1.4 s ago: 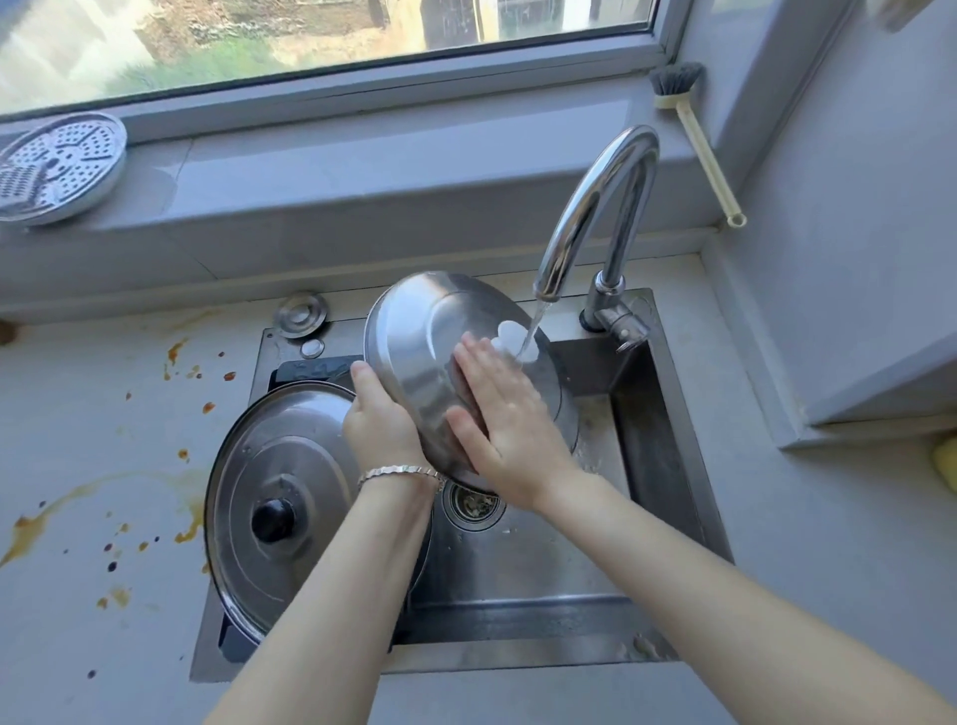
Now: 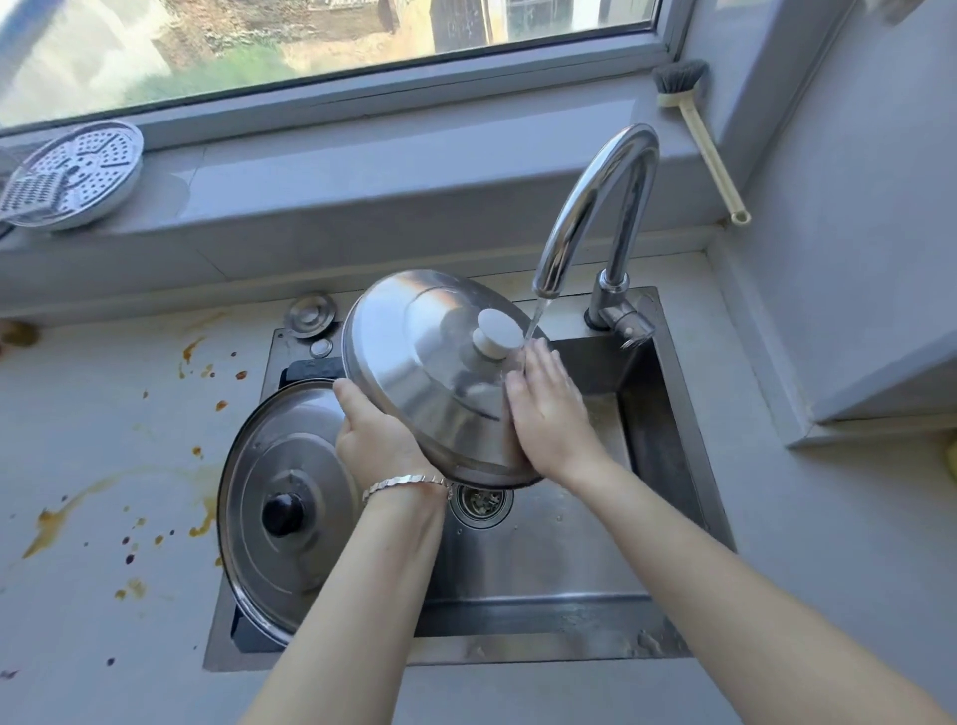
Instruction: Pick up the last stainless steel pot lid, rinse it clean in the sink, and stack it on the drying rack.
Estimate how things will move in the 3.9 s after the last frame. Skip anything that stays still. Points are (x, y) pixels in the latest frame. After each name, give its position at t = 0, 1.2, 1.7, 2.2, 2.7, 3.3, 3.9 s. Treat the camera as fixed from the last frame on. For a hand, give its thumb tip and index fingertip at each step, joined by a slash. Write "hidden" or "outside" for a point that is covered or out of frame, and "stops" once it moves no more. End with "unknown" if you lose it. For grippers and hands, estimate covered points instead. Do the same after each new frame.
steel pot lid with white knob: (453, 377) (468, 404) (455, 406) (517, 429) (550, 449) (517, 451) (568, 477)
left hand: (344, 369)/(395, 384) (338, 361)/(382, 392) (323, 359)/(363, 400) (396, 388)/(436, 403) (446, 473)/(491, 480) (514, 456)/(494, 483) (491, 467)/(449, 446)
right hand: (508, 367)/(524, 335) (475, 346)/(504, 359) (492, 317)/(504, 356) (598, 385)/(590, 411) (602, 380)/(602, 370) (593, 403)/(589, 443) (678, 519)/(658, 497)

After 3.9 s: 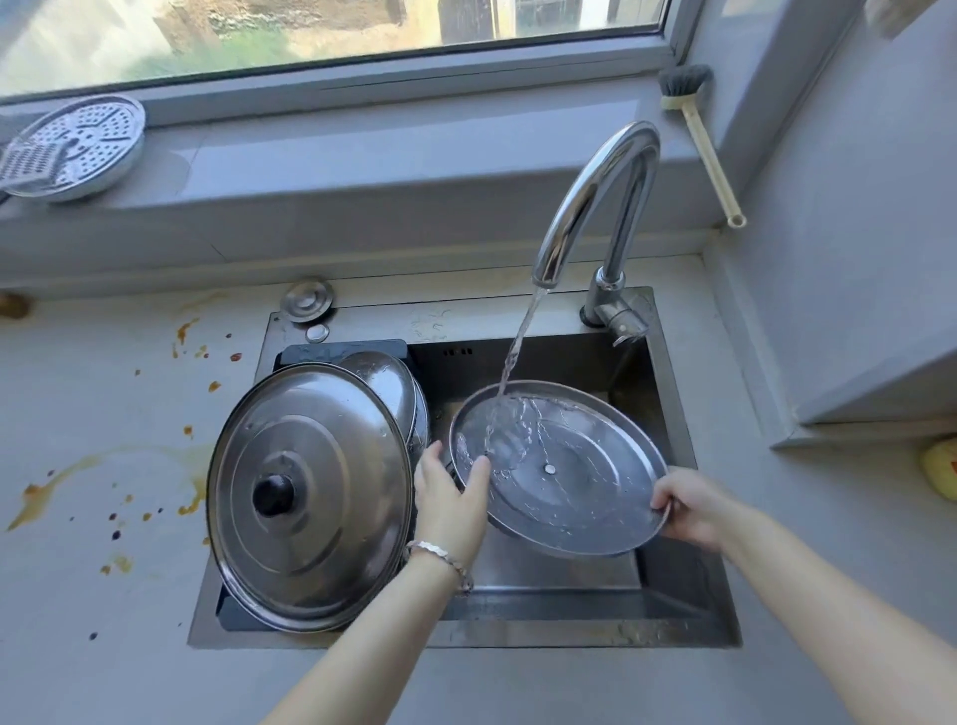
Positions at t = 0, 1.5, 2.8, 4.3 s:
steel pot lid with white knob: (558, 468) (546, 486) (450, 462) (285, 396)
left hand: (483, 454)/(442, 433) (476, 475)/(464, 472) (334, 470)/(335, 460) (249, 389)/(255, 374)
right hand: (663, 512)/(644, 490) (528, 439)/(530, 429) (451, 369)/(442, 340) (329, 378)/(374, 371)

